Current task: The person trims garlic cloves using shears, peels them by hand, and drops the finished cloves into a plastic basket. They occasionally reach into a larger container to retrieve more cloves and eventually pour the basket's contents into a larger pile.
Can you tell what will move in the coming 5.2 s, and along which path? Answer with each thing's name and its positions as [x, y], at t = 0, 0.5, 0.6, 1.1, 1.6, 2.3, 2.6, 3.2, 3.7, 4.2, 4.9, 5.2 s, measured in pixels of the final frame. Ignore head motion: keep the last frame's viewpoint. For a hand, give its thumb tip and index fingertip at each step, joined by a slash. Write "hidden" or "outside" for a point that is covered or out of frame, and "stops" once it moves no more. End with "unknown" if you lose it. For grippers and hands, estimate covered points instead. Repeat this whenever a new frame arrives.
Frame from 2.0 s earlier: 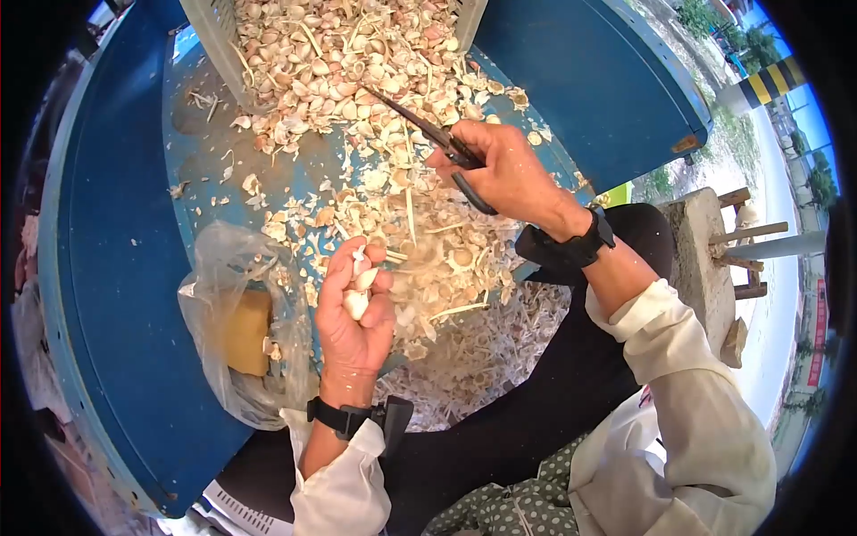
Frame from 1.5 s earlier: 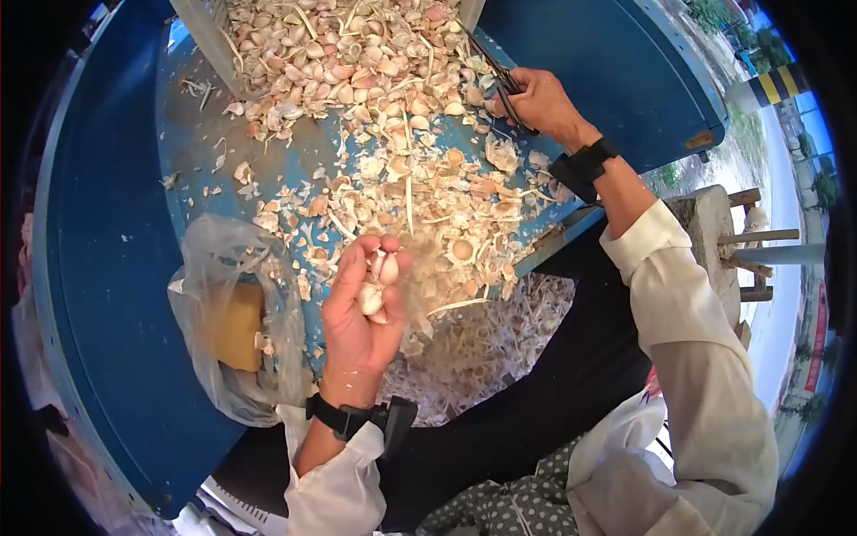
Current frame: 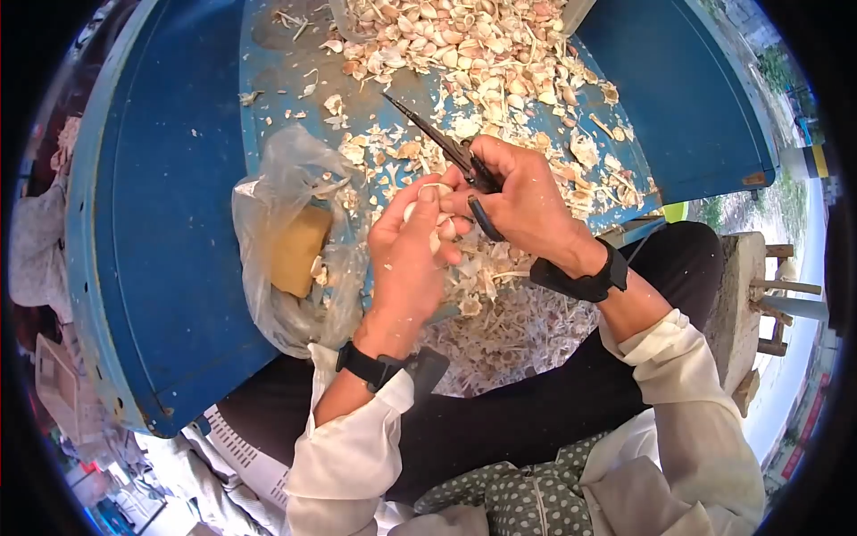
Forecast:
black-handled metal shears: [459, 157] [449, 154] [481, 110] [490, 165] [486, 182] [515, 201] [480, 194] [515, 145] [607, 109] [578, 87] [548, 161] [565, 153]
handful of garlic cloves: [437, 220] [416, 223] [409, 214] [407, 212] [411, 204] [420, 216] [289, 389] hidden hidden hidden hidden hidden
handful of garlic cloves: hidden hidden hidden hidden hidden hidden hidden hidden hidden hidden [540, 177] [508, 171]
left hand: [428, 188]/[442, 179] [422, 184]/[437, 185] [399, 179]/[418, 173] [380, 174]/[414, 173] [387, 171]/[415, 166] [423, 177]/[433, 161] [230, 353]/[254, 303] [292, 471]/[287, 461] [341, 471]/[305, 429] [560, 213]/[556, 174] [537, 182]/[547, 178] [511, 179]/[503, 168]
right hand: [451, 196]/[476, 184] [473, 169]/[484, 147] [482, 155]/[500, 141] [497, 223]/[537, 179] [492, 229]/[530, 193] [505, 244]/[544, 240] [485, 230]/[506, 209] [514, 192]/[535, 180] [605, 130]/[617, 132] [586, 112]/[599, 109] [559, 179]/[562, 165] [581, 193]/[597, 166]

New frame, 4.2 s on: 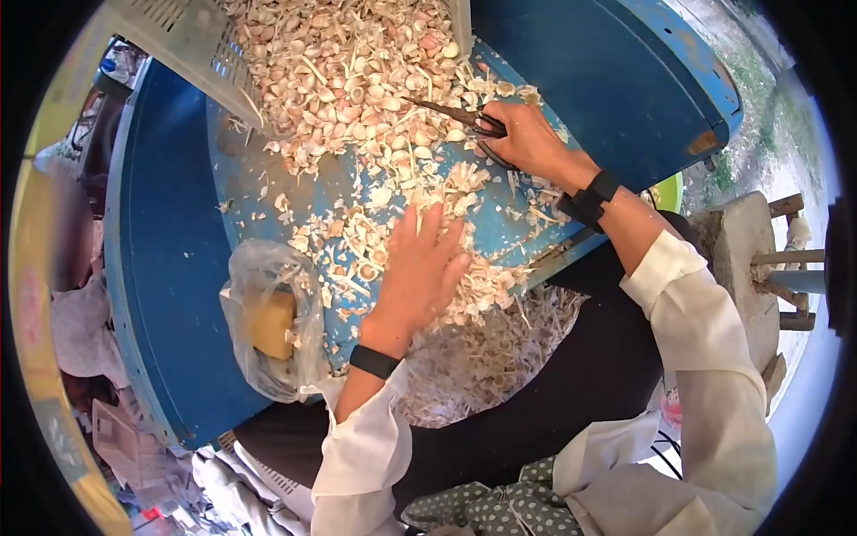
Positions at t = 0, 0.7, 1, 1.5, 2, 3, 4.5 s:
black-handled metal shears: [467, 118] [413, 227] [429, 213] [445, 191] [420, 138] [394, 139] [393, 142]
handful of garlic cloves: hidden [417, 240] [390, 243] [403, 239] [421, 188] [388, 254] hidden
left hand: [464, 259]/[457, 220] [412, 247]/[427, 238] [389, 251]/[389, 239] [400, 249]/[398, 232] [414, 199]/[424, 186] [359, 241]/[382, 231] [387, 209]/[394, 202]
right hand: [485, 141]/[498, 131] [429, 241]/[430, 225] [453, 247]/[471, 212] [443, 224]/[475, 211] [419, 181]/[436, 176] [413, 153]/[420, 142] [395, 177]/[411, 171]

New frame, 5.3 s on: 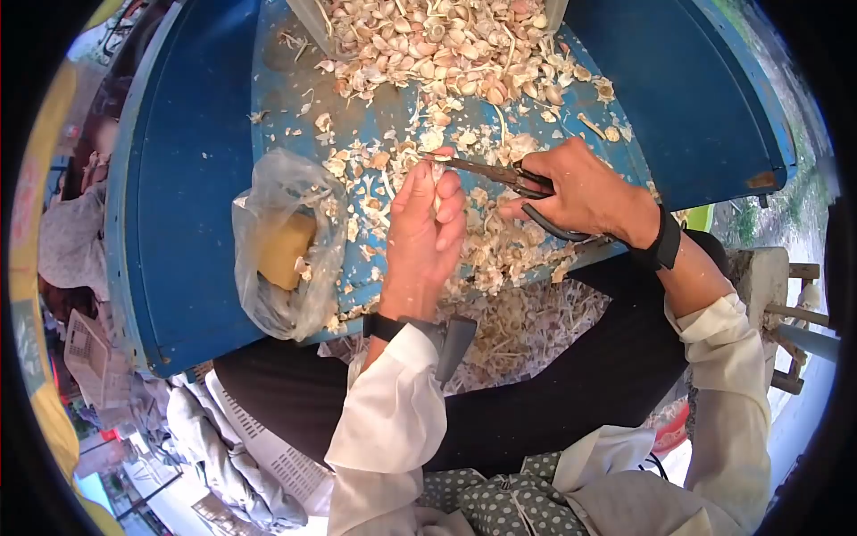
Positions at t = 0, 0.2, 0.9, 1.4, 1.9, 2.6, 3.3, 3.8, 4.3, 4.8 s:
black-handled metal shears: [506, 176] [502, 136] [528, 57] [484, 140] [531, 166] [521, 59] [540, 160] [538, 118] [492, 79] [529, 79]
handful of garlic cloves: [437, 181] [424, 185] [433, 182] [492, 191] [441, 184] [471, 190] [474, 174] [475, 171] [471, 185] [479, 183]
left hand: [421, 165]/[445, 150] [406, 155]/[425, 141] [407, 148]/[429, 146] [481, 134]/[504, 145] [473, 166]/[476, 149] [445, 144]/[474, 159] [477, 162]/[475, 143] [481, 169]/[487, 157] [455, 148]/[474, 151] [461, 136]/[477, 153]
right hand: [513, 216]/[550, 192] [491, 182]/[522, 177] [542, 85]/[551, 82] [513, 166]/[526, 141] [546, 209]/[579, 174] [525, 74]/[537, 74] [547, 203]/[580, 168] [529, 158]/[560, 152] [512, 95]/[518, 85] [538, 109]/[550, 104]

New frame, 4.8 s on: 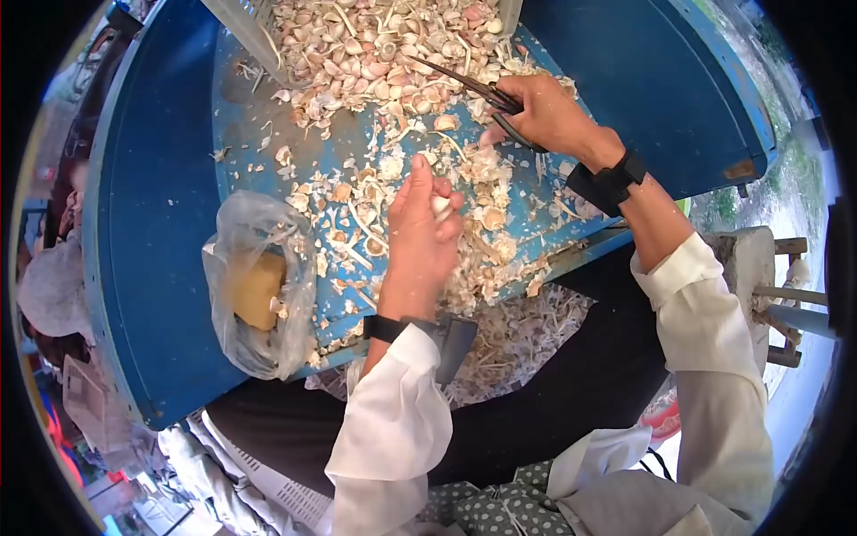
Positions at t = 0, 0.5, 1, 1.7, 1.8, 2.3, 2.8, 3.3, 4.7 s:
black-handled metal shears: [485, 91] [436, 152] [461, 175] [422, 96] [424, 88] [458, 126] [434, 126] [450, 81] [495, 122]
handful of garlic cloves: [441, 208] [458, 214] [401, 222] [397, 221] [402, 208] [434, 234] [449, 210] [430, 216] [426, 248]
left hand: [417, 161]/[436, 176] [455, 168]/[465, 160] [369, 188]/[381, 168] [370, 188]/[389, 170] [365, 179]/[399, 161] [408, 194]/[425, 201] [426, 168]/[447, 163] [403, 172]/[424, 176] [410, 234]/[418, 215]
right hand: [496, 121]/[508, 114] [475, 175]/[492, 153] [480, 217]/[510, 176] [443, 112]/[455, 101] [435, 125]/[447, 111] [480, 144]/[487, 135] [445, 157]/[465, 152] [467, 105]/[474, 97] [509, 159]/[528, 147]

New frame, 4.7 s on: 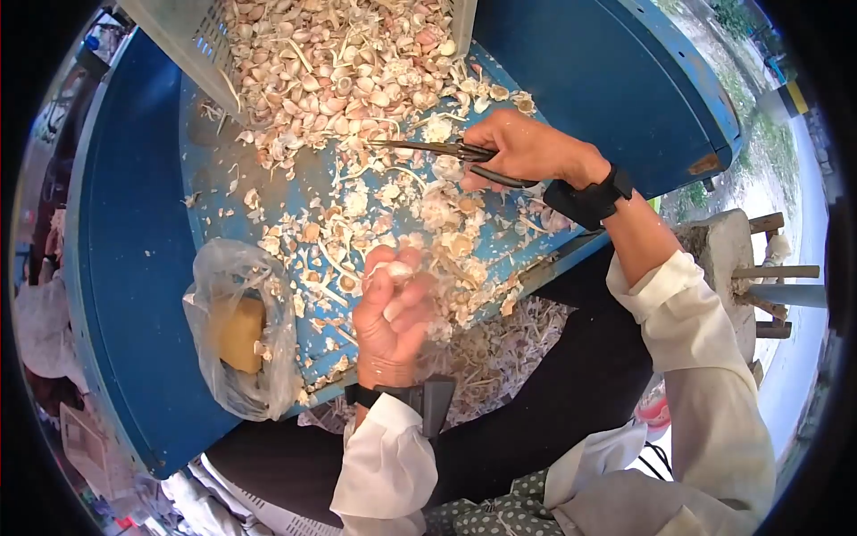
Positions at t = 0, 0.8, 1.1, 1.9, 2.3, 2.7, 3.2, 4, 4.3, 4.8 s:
black-handled metal shears: [453, 150] hidden hidden [351, 427] [392, 413] [401, 201] [361, 184] [382, 134] [386, 134] [367, 140]
handful of garlic cloves: [394, 285] outside hidden hidden hidden hidden hidden hidden hidden hidden
handful of garlic cloves: hidden hidden hidden [336, 451] [332, 436] [273, 368] [346, 273] [336, 281] [339, 284] [345, 281]
left hand: [377, 274]/[383, 255] outside/[233, 531] [304, 531]/[295, 523] [329, 455]/[325, 436] [332, 441]/[321, 416] [283, 356]/[284, 341] [332, 243]/[353, 238] [315, 257]/[333, 260] [322, 252]/[341, 250] [328, 251]/[348, 252]
right hand: [469, 186]/[487, 171] [526, 122]/[522, 117] [648, 95]/[655, 82] [360, 461]/[374, 432] [413, 445]/[438, 403] [403, 261]/[429, 243] [371, 214]/[389, 200] [402, 153]/[410, 142] [397, 169]/[411, 164] [388, 159]/[399, 152]

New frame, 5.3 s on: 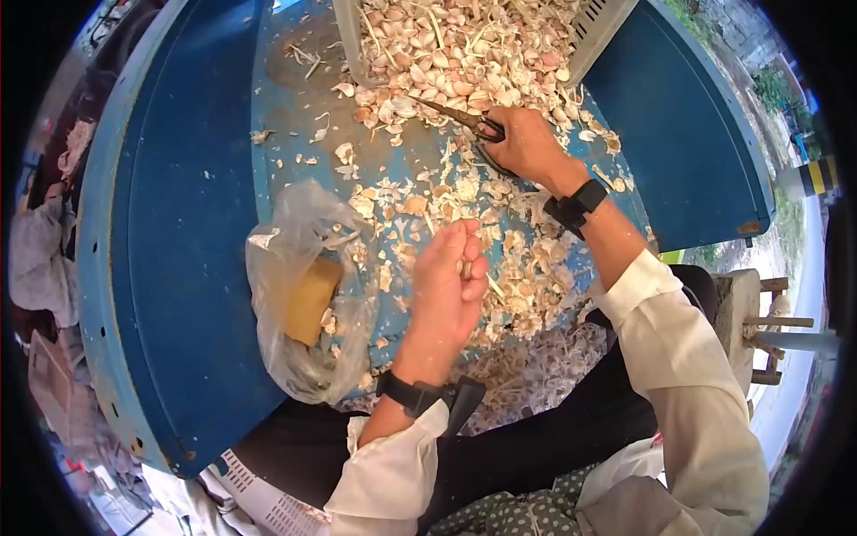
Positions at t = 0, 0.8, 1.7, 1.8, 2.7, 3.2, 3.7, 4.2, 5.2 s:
black-handled metal shears: [470, 122] [486, 184] [504, 113] [461, 115] [530, 172] [485, 111] [498, 125] [503, 160] [468, 237]
handful of garlic cloves: [465, 268] [473, 253] [445, 254] [442, 259] [475, 244] [482, 255] [465, 267] [466, 260] hidden
left hand: [456, 230]/[471, 226] [458, 220]/[484, 207] [418, 222]/[442, 211] [416, 225]/[438, 231] [474, 240]/[478, 235] [510, 254]/[493, 252] [449, 220]/[471, 238] [442, 208]/[466, 225] [448, 190]/[470, 188]
right hand: [491, 140]/[500, 134] [483, 222]/[486, 211] [509, 142]/[524, 135] [491, 130]/[494, 120] [519, 200]/[525, 208] [506, 126]/[512, 115] [515, 143]/[520, 135] [528, 173]/[542, 168] [499, 198]/[494, 184]

